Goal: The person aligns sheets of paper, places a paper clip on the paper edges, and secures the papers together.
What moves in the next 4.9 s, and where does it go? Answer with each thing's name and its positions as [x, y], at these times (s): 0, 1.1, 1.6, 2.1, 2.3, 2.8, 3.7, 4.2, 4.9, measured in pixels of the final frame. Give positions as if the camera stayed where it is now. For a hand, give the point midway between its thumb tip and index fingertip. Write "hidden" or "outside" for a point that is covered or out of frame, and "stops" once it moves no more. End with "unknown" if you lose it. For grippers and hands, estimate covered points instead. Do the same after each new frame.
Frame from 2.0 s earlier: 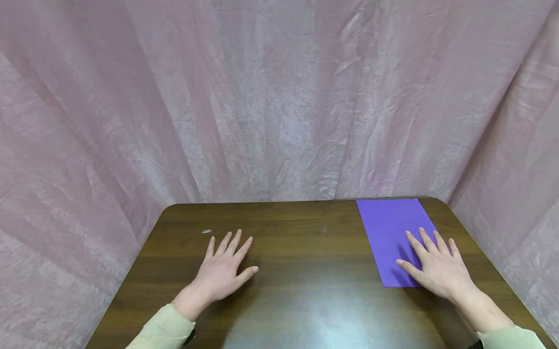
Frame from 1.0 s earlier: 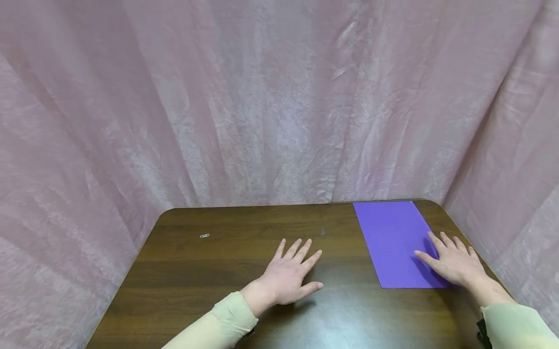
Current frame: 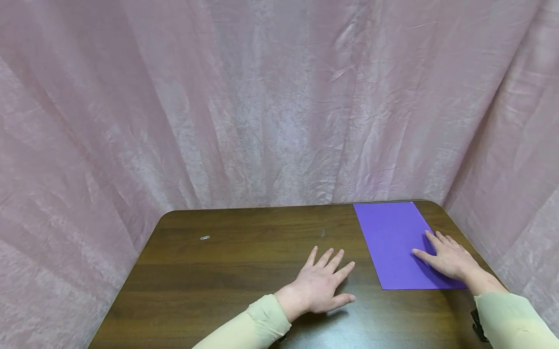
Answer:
stack of purple paper sheets: [401, 241] [400, 243] [395, 244] [383, 247] [378, 249] [361, 254] [346, 257] [336, 257] [313, 256]
right hand: [417, 240] [416, 245] [411, 246] [399, 249] [394, 250] [376, 254] [365, 260] [354, 262] [329, 260]

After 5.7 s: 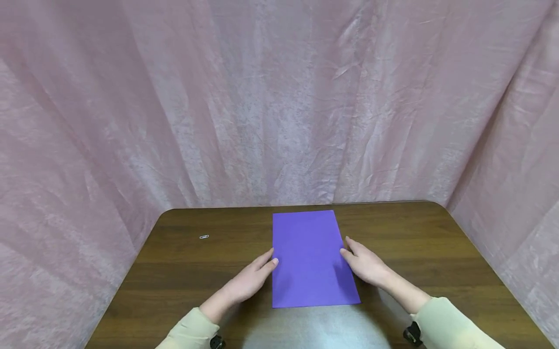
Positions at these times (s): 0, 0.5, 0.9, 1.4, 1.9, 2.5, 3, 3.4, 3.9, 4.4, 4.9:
left hand: [273, 254] [264, 249] [257, 238] [257, 235] unknown
right hand: [340, 243] [358, 243] [358, 234] [359, 230] [355, 228] [350, 231] [350, 233] [346, 232] [347, 234] [334, 241] [335, 241]

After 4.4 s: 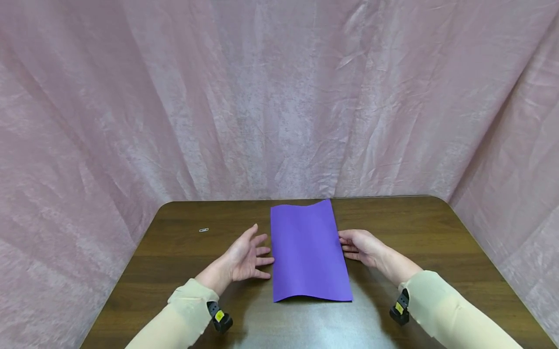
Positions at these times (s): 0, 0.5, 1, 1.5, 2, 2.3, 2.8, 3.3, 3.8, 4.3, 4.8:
stack of purple paper sheets: [307, 248] [307, 249] [309, 249] [309, 249] [309, 249] [309, 250] [311, 235] [306, 239] [310, 228] [309, 209] [307, 209]
right hand: [335, 236] [336, 235] [337, 234] [334, 232] [332, 234] [334, 236] [344, 225] [339, 227] [344, 221] [348, 207] [340, 213]

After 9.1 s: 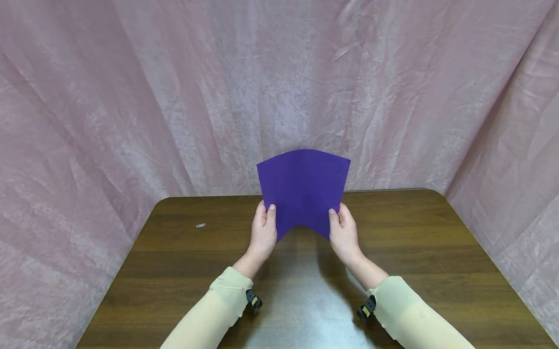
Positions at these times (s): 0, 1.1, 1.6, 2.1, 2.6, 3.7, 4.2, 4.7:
stack of purple paper sheets: [303, 193] [302, 200] [302, 208] [301, 216] [300, 221] [303, 234] [304, 238] [304, 240]
left hand: [272, 201] [270, 202] [269, 210] [268, 216] [268, 220] [272, 231] [273, 235] [275, 235]
right hand: [326, 205] [330, 206] [331, 213] [330, 219] [330, 223] [329, 233] [329, 236] [329, 238]

